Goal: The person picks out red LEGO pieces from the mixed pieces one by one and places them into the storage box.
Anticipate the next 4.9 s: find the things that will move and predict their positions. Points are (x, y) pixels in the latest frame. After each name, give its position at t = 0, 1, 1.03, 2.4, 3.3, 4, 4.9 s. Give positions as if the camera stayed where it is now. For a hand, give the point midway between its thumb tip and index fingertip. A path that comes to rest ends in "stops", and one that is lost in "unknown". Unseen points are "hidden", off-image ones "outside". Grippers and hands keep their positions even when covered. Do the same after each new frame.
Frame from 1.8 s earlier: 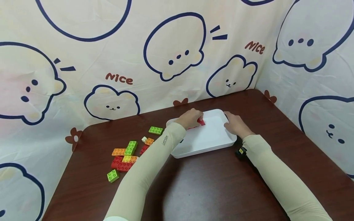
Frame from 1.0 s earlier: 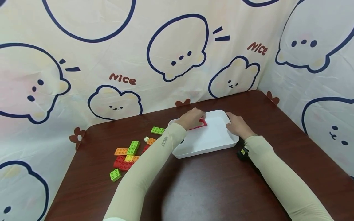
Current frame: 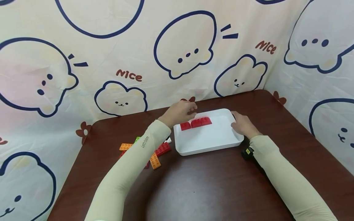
square red LEGO brick: (152, 146) (152, 146) (152, 146) (152, 146) (152, 145) (151, 144) (156, 133)
left hand: (193, 114) (172, 119) (172, 120) (152, 140) (152, 147) (151, 147) (156, 135)

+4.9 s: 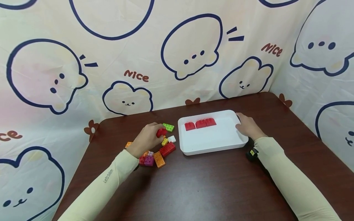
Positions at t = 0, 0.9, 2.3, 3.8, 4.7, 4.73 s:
square red LEGO brick: (161, 133) (177, 125) (203, 123) (222, 117) stops
left hand: (161, 135) (177, 127) (203, 124) (220, 118) stops

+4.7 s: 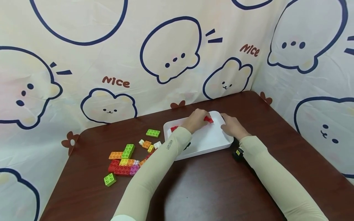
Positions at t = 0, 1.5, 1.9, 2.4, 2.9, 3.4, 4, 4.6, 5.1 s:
left hand: (207, 121) (206, 123) (207, 123) (203, 119) (187, 121) (169, 123) (147, 128) (133, 137) (122, 148)

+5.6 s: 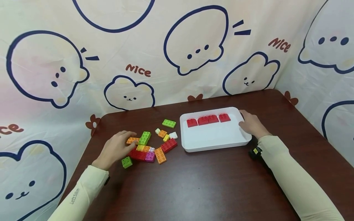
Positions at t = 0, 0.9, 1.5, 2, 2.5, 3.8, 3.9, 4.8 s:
square red LEGO brick: hidden (132, 148) (130, 148) (129, 147) (134, 142) (153, 134) (155, 134) (173, 130)
left hand: (133, 140) (130, 148) (129, 149) (128, 148) (135, 143) (152, 137) (154, 136) (172, 132)

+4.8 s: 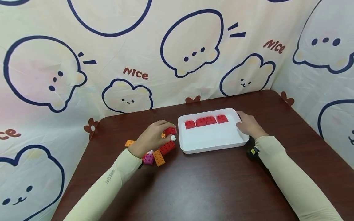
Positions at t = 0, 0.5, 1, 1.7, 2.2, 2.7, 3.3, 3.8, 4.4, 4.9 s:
square red LEGO brick: (170, 131) (182, 130) (188, 128) (192, 128) (192, 129) stops
left hand: (170, 133) (181, 133) (187, 131) (191, 130) (192, 131) (192, 133) (191, 133) (191, 133) (183, 127) (172, 127)

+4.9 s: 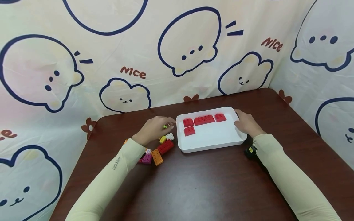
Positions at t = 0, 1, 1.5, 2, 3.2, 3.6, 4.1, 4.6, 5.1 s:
long red LEGO brick: hidden (136, 158) (136, 158) (136, 158) (135, 158) (135, 158) (135, 159) (136, 153) (143, 144)
left hand: (170, 126) (152, 133) (145, 139) (140, 147) (136, 161) (135, 161) (135, 161) (136, 156) (142, 148)

